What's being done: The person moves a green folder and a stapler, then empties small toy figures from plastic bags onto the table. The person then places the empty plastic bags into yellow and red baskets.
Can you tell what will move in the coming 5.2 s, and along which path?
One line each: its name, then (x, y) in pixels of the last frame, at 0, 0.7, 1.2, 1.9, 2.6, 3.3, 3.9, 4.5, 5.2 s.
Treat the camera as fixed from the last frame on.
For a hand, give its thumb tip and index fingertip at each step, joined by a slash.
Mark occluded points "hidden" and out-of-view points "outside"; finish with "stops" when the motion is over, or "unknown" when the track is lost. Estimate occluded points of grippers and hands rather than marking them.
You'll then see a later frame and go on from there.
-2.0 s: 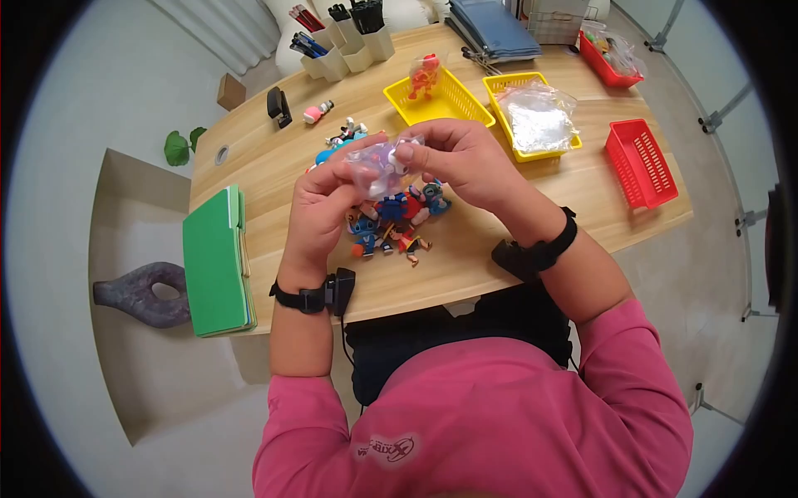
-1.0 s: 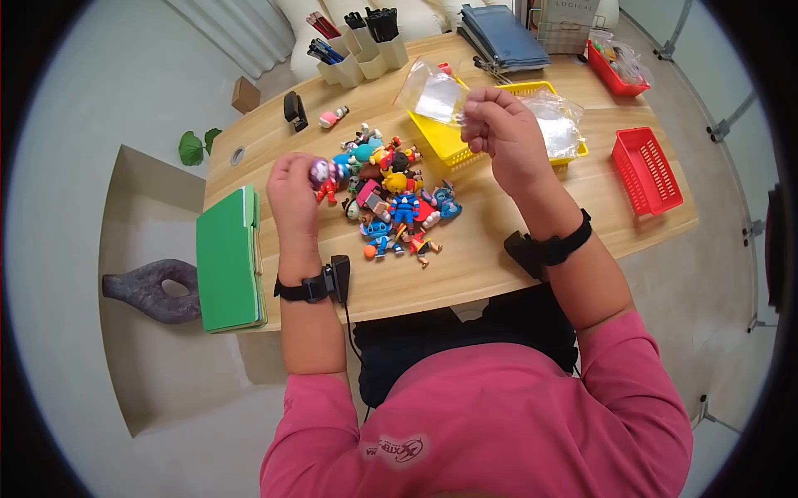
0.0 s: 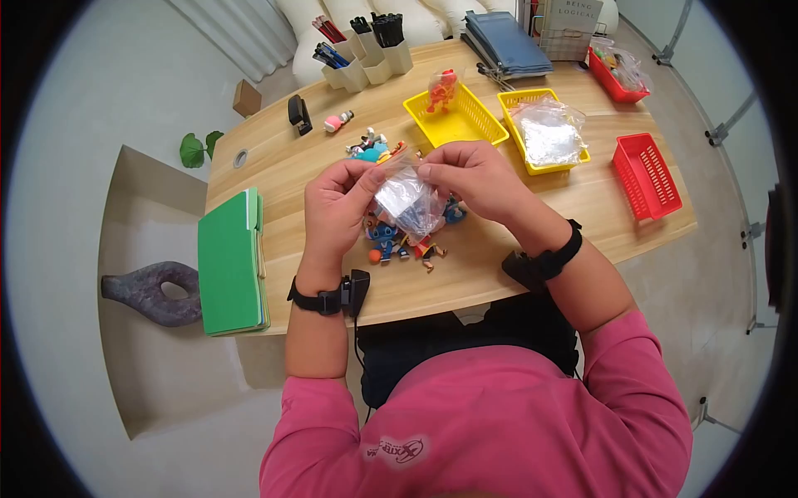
clear plastic bag: (407, 198) (405, 153) (416, 137) (532, 110) hidden hidden hidden hidden hidden
red toy figure: (441, 91) (441, 91) (441, 91) (441, 91) (441, 91) (441, 91) (412, 139) (395, 184) (384, 186)
clear plastic bag: (443, 87) (443, 87) (443, 87) (443, 87) (443, 87) (443, 87) (418, 139) (406, 178) (399, 175)
left hand: (380, 171)/(381, 171) (383, 171)/(388, 168) (405, 187)/(402, 187) (366, 166)/(371, 168) (368, 166)/(373, 173) (371, 169)/(376, 175) (365, 187)/(364, 177) (380, 197)/(380, 186) (373, 187)/(372, 184)
right hand: (421, 178)/(421, 177) (427, 160)/(437, 161) (449, 127)/(448, 138) (549, 89)/(546, 84) (532, 152)/(527, 129) (479, 80)/(476, 70) (410, 155)/(413, 133) (406, 199)/(404, 176) (403, 204)/(397, 182)

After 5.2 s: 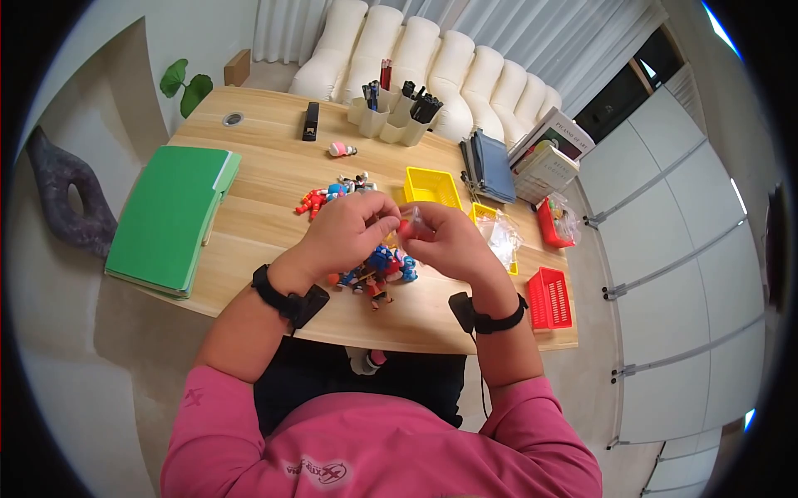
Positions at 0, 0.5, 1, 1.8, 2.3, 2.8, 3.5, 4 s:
red toy figure: (405, 228) (397, 212) (325, 178) stops
clear plastic bag: (407, 225) (429, 231) (440, 211) (400, 239) (393, 267) (390, 246) (392, 241) (393, 218)
left hand: (393, 224)/(391, 221) (379, 192)/(382, 195) (321, 163)/(318, 167) (394, 226)/(393, 226) (400, 238)/(398, 232) (403, 236)/(399, 232) (399, 231)/(396, 231) (396, 216)/(393, 216)
right hand: (406, 248)/(403, 229) (435, 239)/(428, 227) (455, 219)/(450, 212) (419, 243)/(407, 235) (412, 249)/(405, 246) (422, 239)/(419, 236) (426, 237)/(424, 217) (421, 252)/(414, 236)

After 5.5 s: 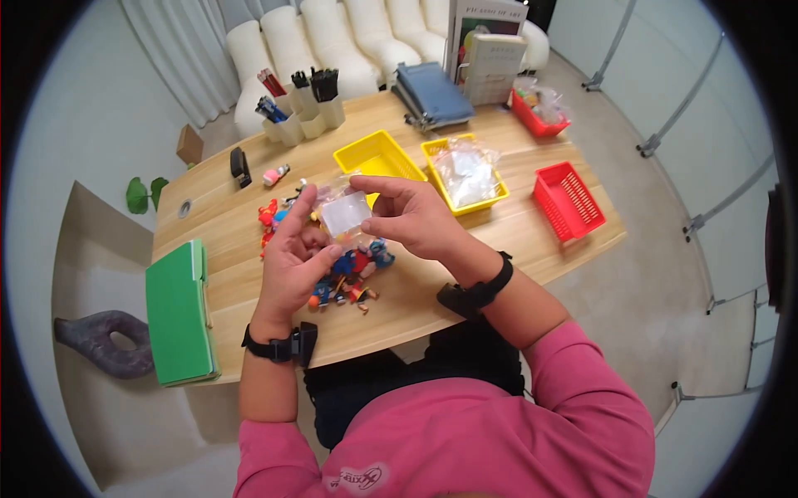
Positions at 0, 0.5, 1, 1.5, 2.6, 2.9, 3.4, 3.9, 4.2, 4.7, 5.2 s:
clear plastic bag: (344, 210) (464, 169) (464, 169) (464, 169) hidden hidden hidden hidden hidden hidden hidden
empty red basket: (569, 200) (569, 200) (569, 200) (569, 200) (359, 161) (365, 135) (374, 132) stops
yellow basket of empty bags: (464, 174) (464, 174) (464, 174) (464, 174) (464, 174) (464, 174) (468, 162) (492, 145) stops
red basket of bagged toys: (539, 110) (539, 110) (539, 110) (539, 110) (539, 110) (539, 110) (539, 110) (539, 110) (535, 106) (561, 144) (548, 241)
left hand: (338, 249)/(315, 190) (330, 249)/(327, 214) (327, 246)/(327, 218) (330, 250)/(329, 225) (313, 238)/(315, 221) (320, 237)/(322, 222) (327, 243)/(329, 227) stops
right hand: (368, 227)/(355, 187) (496, 161)/(496, 127) (456, 202)/(450, 181) (512, 172)/(518, 158) (337, 201)/(368, 148) (337, 124)/(377, 100) (458, 203)/(487, 154) (488, 168)/(515, 137) (530, 129)/(542, 121) (564, 166)/(571, 168) (547, 284)/(554, 285)

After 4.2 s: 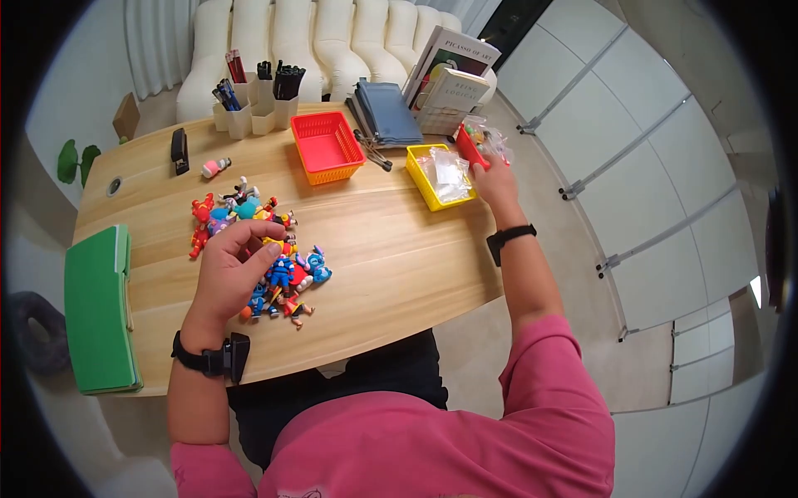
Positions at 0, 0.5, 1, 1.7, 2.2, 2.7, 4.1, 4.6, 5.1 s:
red basket of bagged toys: (481, 144) (499, 183) (480, 271) (392, 204) stops
yellow and green toy figure: hidden hidden hidden hidden (358, 197) (294, 231) (288, 231) (264, 211) (236, 205)
clear plastic bag: hidden hidden hidden hidden (354, 189) (290, 221) (279, 231) (273, 215) (292, 190)
left hand: (278, 248)/(281, 233) (273, 243)/(276, 232) (274, 247)/(280, 233) (271, 244)/(276, 233) (277, 251)/(278, 232) (284, 254)/(282, 228) (271, 241)/(275, 222) (237, 223)/(239, 208) (233, 219)/(229, 209)
right hand: (475, 165)/(487, 159) (500, 203)/(506, 206) (481, 310)/(486, 311) (434, 231)/(450, 215) (383, 170)/(381, 175) (295, 254)/(286, 244) (308, 222)/(307, 233) (310, 224)/(301, 209) (327, 198)/(317, 189)

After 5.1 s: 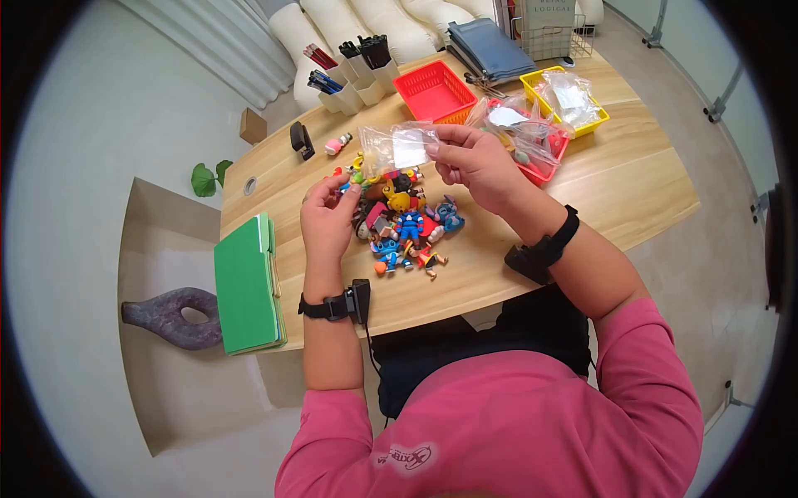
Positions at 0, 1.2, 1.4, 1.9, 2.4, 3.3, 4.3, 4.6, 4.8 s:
yellow and green toy figure: (354, 173) (378, 165) stops
clear plastic bag: (397, 147) (393, 202) (390, 200) (392, 200) (561, 34) (557, 95) hidden hidden hidden
red and green toy figure: hidden hidden hidden hidden hidden hidden (412, 191) (413, 178) (414, 175)
left hand: (353, 186)/(349, 178) (359, 183)/(367, 185) (352, 180)/(363, 185) (347, 183)/(361, 190) (341, 181)/(353, 186) (346, 184)/(354, 191) (379, 203)/(371, 183) (372, 196)/(371, 190) (374, 197)/(372, 193)
right hand: (429, 147)/(421, 140) (411, 180)/(407, 185) (411, 174)/(406, 174) (410, 201)/(403, 199) (585, 45)/(574, 32) (548, 168)/(557, 164) (418, 207)/(405, 196) (420, 194)/(408, 186) (419, 190)/(408, 182)

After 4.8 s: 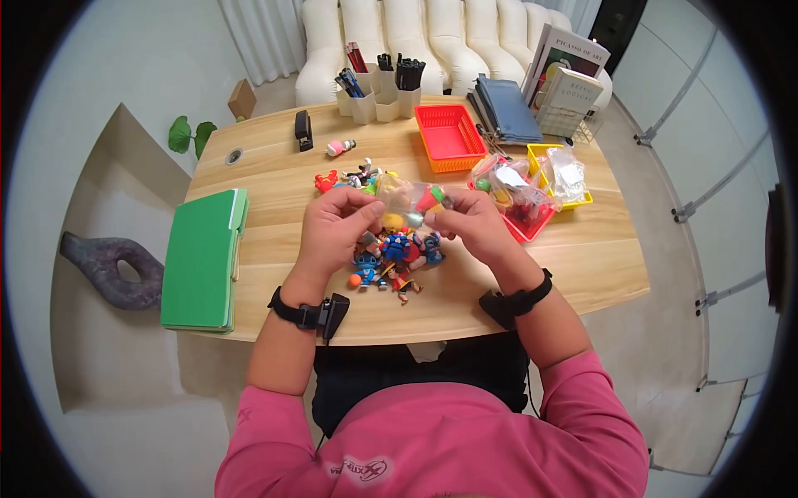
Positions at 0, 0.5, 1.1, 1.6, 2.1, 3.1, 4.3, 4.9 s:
red and green toy figure: (426, 203) (424, 201) (422, 192) (414, 202) (407, 206) (402, 217) (378, 198) hidden
clear plastic bag: (410, 199) (412, 200) (417, 195) (410, 208) (407, 215) (404, 223) (449, 177) (407, 203)
left hand: (382, 212)/(380, 206) (370, 208)/(392, 212) (384, 215)/(405, 222) (395, 221)/(396, 209) (400, 229)/(401, 207) (402, 236)/(397, 214) (369, 201)/(367, 184) (379, 206)/(383, 197)
right hand: (429, 218)/(418, 208) (425, 217)/(415, 206) (428, 208)/(418, 209) (418, 225)/(409, 209) (419, 228)/(405, 210) (427, 227)/(434, 227) (474, 182)/(467, 186) (433, 209)/(434, 217)

